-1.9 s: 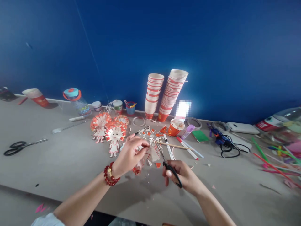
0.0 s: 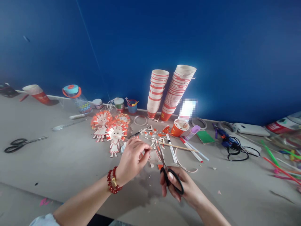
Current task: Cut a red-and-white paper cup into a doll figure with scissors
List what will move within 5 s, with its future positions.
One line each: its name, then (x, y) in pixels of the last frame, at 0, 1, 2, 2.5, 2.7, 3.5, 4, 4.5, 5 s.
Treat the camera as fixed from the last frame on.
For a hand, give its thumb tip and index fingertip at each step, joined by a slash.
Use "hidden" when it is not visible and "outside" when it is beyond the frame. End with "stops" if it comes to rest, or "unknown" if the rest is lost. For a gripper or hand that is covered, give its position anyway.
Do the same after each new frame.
red-and-white paper doll: (151, 158) (144, 170) (144, 172) (144, 171) (145, 171) (149, 162) (151, 167) (152, 170) (146, 165)
left hand: (149, 150)/(151, 152) (149, 154)/(151, 157) (149, 156)/(151, 159) (150, 156)/(151, 158) (151, 156)/(151, 159) (148, 148)/(148, 150) (149, 149)/(149, 151) (149, 151)/(151, 153) (148, 147)/(148, 150)
right hand: (167, 171)/(162, 183) (161, 177)/(161, 185) (159, 181)/(166, 187) (160, 179)/(168, 186) (163, 172)/(167, 178) (162, 181)/(163, 186) (162, 180)/(162, 184) (163, 181)/(159, 184) (162, 179)/(168, 179)

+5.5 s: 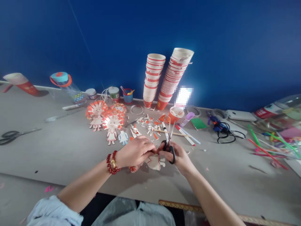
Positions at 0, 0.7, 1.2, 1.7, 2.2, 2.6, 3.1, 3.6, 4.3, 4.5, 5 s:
black-handled scissors: (168, 144) (179, 144) (160, 155) stops
red-and-white paper doll: (150, 159) (149, 142) (137, 130) (139, 129) stops
left hand: (155, 153)/(156, 156) (158, 152)/(162, 159) (145, 135)/(146, 146) (145, 136)/(144, 145) stops
right hand: (161, 152)/(162, 150) (165, 147)/(167, 145) (159, 160)/(157, 165) (160, 163)/(158, 169) (159, 166)/(160, 170) (158, 165)/(160, 169) (159, 165)/(163, 167) (159, 165)/(161, 167) (159, 165)/(163, 168) stops

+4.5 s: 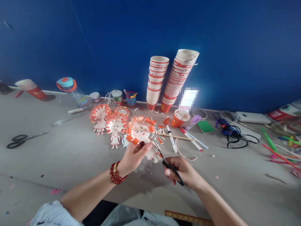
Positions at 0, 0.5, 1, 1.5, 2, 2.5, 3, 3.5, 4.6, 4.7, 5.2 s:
left hand: (151, 144)/(149, 152) (151, 144)/(149, 152) (151, 143)/(144, 153) (151, 143)/(144, 152) (150, 142)/(144, 151) (150, 142)/(143, 150) (149, 142)/(143, 150) (149, 142)/(144, 149) stops

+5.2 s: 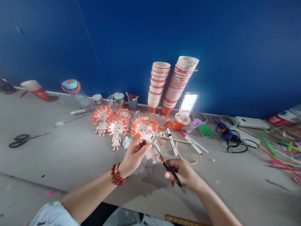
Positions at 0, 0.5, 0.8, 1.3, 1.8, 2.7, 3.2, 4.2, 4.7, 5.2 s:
black-handled scissors: (166, 165) (178, 156) (179, 158) (178, 158) (178, 159) (179, 164) (178, 166) (180, 172) (177, 166) (177, 165)
red-and-white paper doll: (147, 136) (150, 141) (154, 145) (156, 147) (158, 149) (156, 147) (153, 149) stops
left hand: (150, 144)/(147, 150) (153, 149)/(150, 154) (160, 154)/(160, 158) (163, 156)/(163, 161) (165, 163)/(165, 164) (162, 160)/(161, 161) (163, 162)/(165, 162) (162, 162)/(160, 158) (161, 161)/(161, 155) (161, 161)/(163, 164)
right hand: (164, 176)/(170, 178) (167, 159)/(167, 158) (167, 164)/(167, 160) (167, 164)/(167, 162) (167, 165)/(166, 163) (162, 174)/(166, 164) (163, 168)/(167, 166) (166, 172)/(166, 168) (164, 169)/(165, 164) (165, 167)/(165, 165)

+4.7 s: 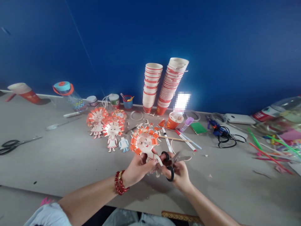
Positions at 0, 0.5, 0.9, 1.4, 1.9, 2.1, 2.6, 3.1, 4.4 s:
black-handled scissors: (171, 163) (171, 162) (171, 162) (173, 164) (177, 164) (177, 163) (177, 159) (178, 164) (177, 164)
red-and-white paper doll: (147, 148) (147, 148) (147, 148) (147, 147) (147, 149) (147, 149) (149, 149) (148, 155) (154, 153)
left hand: (156, 160)/(156, 154) (156, 160)/(158, 162) (157, 158)/(159, 163) (156, 157)/(159, 159) (157, 159)/(160, 157) (157, 158)/(160, 156) (158, 160)/(162, 156) (160, 163)/(159, 162) (160, 161)/(165, 160)

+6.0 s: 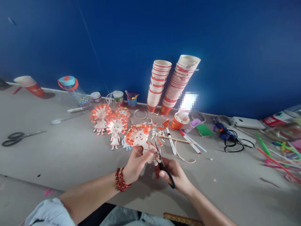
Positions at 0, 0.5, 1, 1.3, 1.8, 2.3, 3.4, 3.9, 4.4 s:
right hand: (161, 173)/(157, 174) (161, 174)/(158, 174) (162, 174)/(159, 173) (160, 174)/(159, 174) (158, 174)/(156, 176) (157, 173)/(155, 176) (157, 172)/(159, 177) (156, 173)/(159, 177) (163, 174)/(162, 183)

